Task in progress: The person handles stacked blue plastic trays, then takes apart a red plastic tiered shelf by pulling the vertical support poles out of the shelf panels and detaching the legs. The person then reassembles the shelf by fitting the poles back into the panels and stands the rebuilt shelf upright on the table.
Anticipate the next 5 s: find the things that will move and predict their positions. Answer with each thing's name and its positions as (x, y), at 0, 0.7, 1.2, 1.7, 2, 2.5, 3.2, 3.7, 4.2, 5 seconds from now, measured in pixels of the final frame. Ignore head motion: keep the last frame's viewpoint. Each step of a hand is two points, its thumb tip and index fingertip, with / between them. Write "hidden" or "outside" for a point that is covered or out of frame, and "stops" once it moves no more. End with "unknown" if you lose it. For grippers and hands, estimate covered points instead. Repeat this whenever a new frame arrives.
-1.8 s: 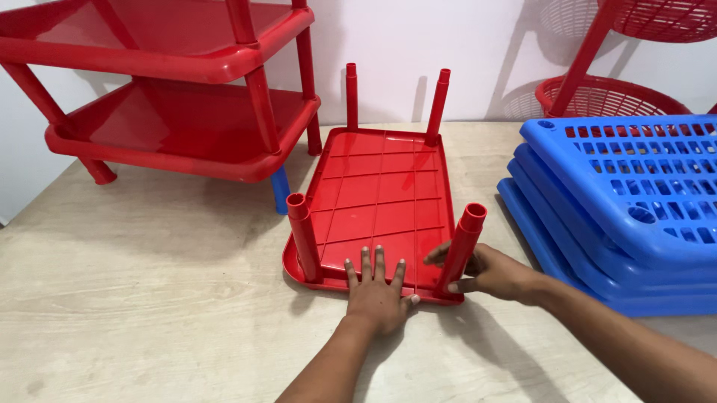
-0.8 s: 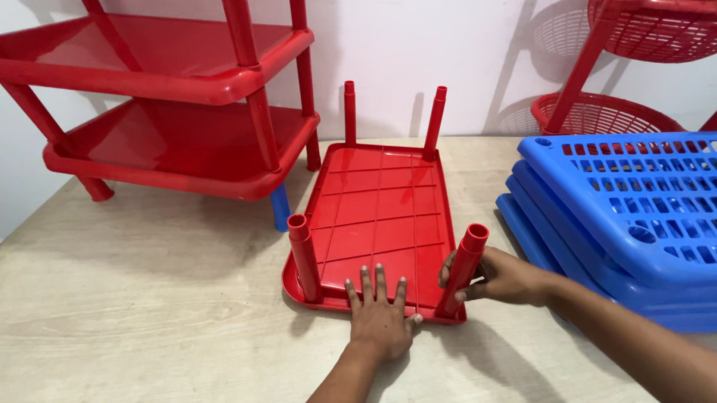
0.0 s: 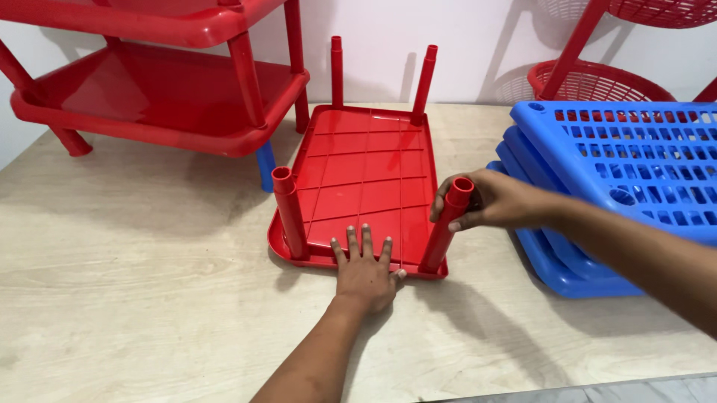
red plastic shelf panel: (363, 184) (352, 195) (352, 199) (351, 197) (345, 203) (355, 200) (356, 196) (356, 196) (357, 194) (367, 197)
red plastic pole: (446, 224) (423, 244) (417, 250) (427, 244) (425, 260) (406, 226) (415, 208) (426, 205) (481, 231) (487, 229)
left hand: (403, 271)/(387, 238) (444, 262)/(410, 227) (450, 246)/(427, 262) (451, 255)/(415, 241) (439, 255)/(421, 263) (427, 251)/(416, 251) (394, 200)/(421, 217) (395, 235)/(398, 214) (388, 259)/(387, 246) (353, 191)/(356, 175)
right hand: (448, 231)/(436, 214) (440, 235)/(436, 224) (414, 285)/(406, 263) (412, 296)/(412, 287) (406, 304)/(406, 285) (423, 294)/(418, 291) (446, 204)/(442, 230) (425, 219)/(421, 222) (480, 237)/(493, 239) (410, 259)/(414, 250)

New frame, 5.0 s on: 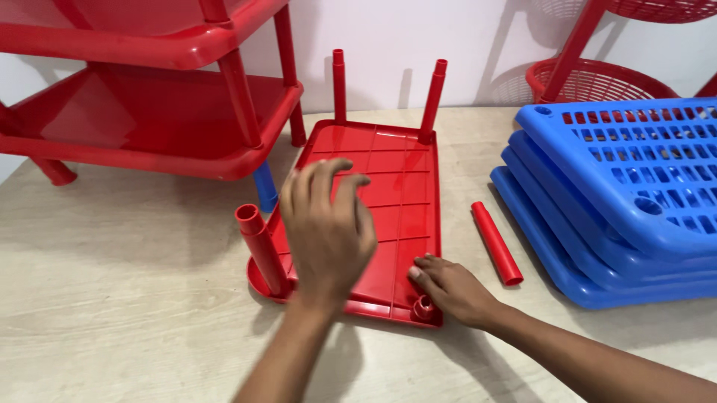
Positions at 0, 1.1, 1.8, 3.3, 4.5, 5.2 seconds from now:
red plastic shelf panel: (367, 209) (387, 203) stops
red plastic pole: (263, 250) (360, 262) stops
left hand: (355, 206)/(358, 190) (393, 270)/(373, 263) (388, 253)/(378, 268) (386, 258)/(365, 256) (367, 302)/(365, 277) (359, 306)/(366, 279)
right hand: (414, 272)/(417, 261) (420, 303)/(398, 248) (393, 327)/(374, 275) stops

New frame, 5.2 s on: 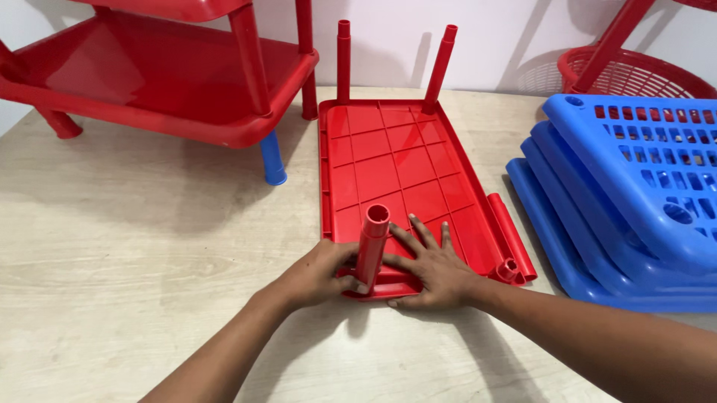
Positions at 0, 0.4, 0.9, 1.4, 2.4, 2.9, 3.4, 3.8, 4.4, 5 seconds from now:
red plastic shelf panel: (401, 188) (400, 188) (405, 190) (406, 187) (406, 189) (406, 187) (414, 185) (412, 186) (382, 210) (370, 220)
red plastic pole: (512, 235) (512, 235) (512, 235) (512, 235) (512, 235) (512, 235) (512, 235) (512, 235) (512, 235) (476, 223)
red plastic pole: (371, 249) (368, 250) (376, 247) (375, 246) (376, 241) (332, 182) (378, 200) (505, 191) (519, 213) (504, 215)
left hand: (362, 287)/(372, 260) (380, 284)/(358, 260) (377, 285)/(375, 251) (364, 290)/(372, 253) (402, 261)/(395, 257) (365, 172)/(369, 187) (393, 185)/(374, 216) (416, 240)/(391, 208) (355, 272)/(345, 250) (397, 286)/(347, 219)
right hand: (396, 310)/(378, 255) (393, 312)/(376, 256) (395, 308)/(381, 255) (394, 306)/(378, 251) (395, 309)/(381, 255) (389, 300)/(384, 247) (409, 213)/(402, 193) (502, 201)/(515, 172) (521, 222)/(527, 213) (484, 245)/(497, 218)

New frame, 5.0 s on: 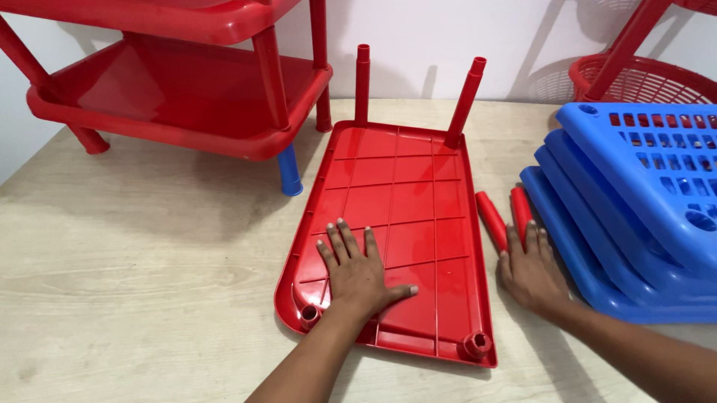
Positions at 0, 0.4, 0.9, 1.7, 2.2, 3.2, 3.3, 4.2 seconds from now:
red plastic shelf panel: (389, 227) (386, 230) (367, 241) (295, 283) (274, 296) (276, 289) stops
red plastic pole: (495, 228) (499, 193) (501, 188) (507, 192) (512, 195) stops
red plastic pole: (523, 219) (520, 188) (510, 172) (518, 181) (525, 190) stops
red plastic pole: (466, 98) (466, 98) (466, 98) (488, 211) (499, 226) (484, 214) (486, 212) (476, 208)
left hand: (417, 292)/(365, 226) (408, 304)/(357, 231) (370, 323)/(338, 242) (320, 282)/(311, 229) (451, 300)/(414, 240) (446, 293)/(412, 238) stops
right hand: (504, 251)/(516, 222) (508, 223)/(507, 189) (494, 199)/(510, 170) (476, 192)/(479, 179) (454, 203)/(475, 198) (462, 200)/(479, 192) (453, 204)/(483, 190) (455, 210)/(468, 209)

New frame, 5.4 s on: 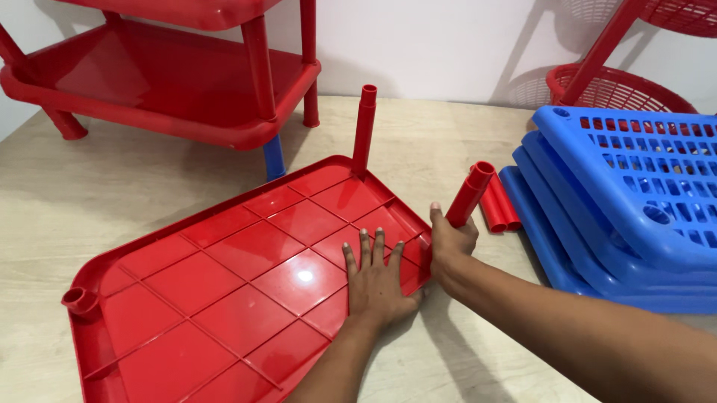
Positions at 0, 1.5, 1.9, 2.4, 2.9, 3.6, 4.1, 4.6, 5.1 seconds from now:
red plastic shelf panel: (253, 285) (258, 284) (259, 286) (260, 289) (258, 298) (286, 320) (290, 317) stops
red plastic pole: (459, 210) (482, 170) (469, 195) (469, 198) (459, 196) stops
red plastic pole: (364, 129) (364, 129) (364, 129) (364, 129) (364, 129) (415, 182) (410, 177) stops
right hand: (434, 208)/(443, 218) (469, 208)/(471, 184) (470, 212)/(483, 193) (467, 214)/(483, 199) (430, 250)/(437, 249) (406, 166)/(429, 159) (415, 131)/(429, 158) (397, 169)/(422, 173) (400, 167)/(409, 184)

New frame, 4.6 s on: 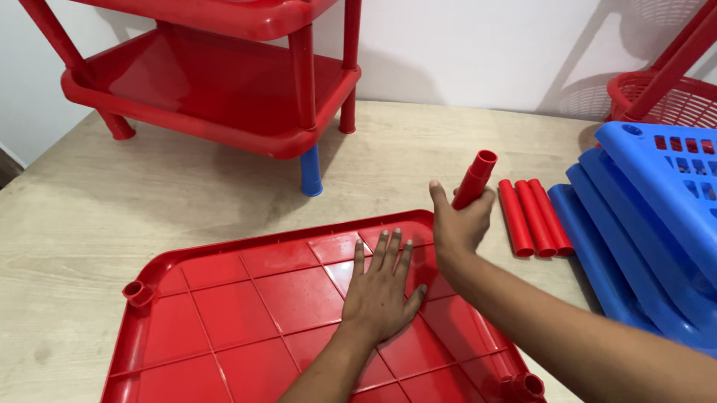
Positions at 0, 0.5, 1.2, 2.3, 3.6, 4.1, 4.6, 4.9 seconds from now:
red plastic shelf panel: (314, 330) (317, 328) (316, 327) hidden (322, 309) (310, 185) (317, 228) (315, 282)
red plastic pole: (465, 196) (470, 196) (473, 194) (514, 189) (522, 216) stops
right hand: (440, 182)/(467, 187) (443, 180)/(451, 199) (452, 226)/(437, 216) (500, 206)/(514, 187) (478, 207)/(477, 228) (522, 150)/(507, 160) (497, 212)/(492, 215) (478, 277)/(480, 272)

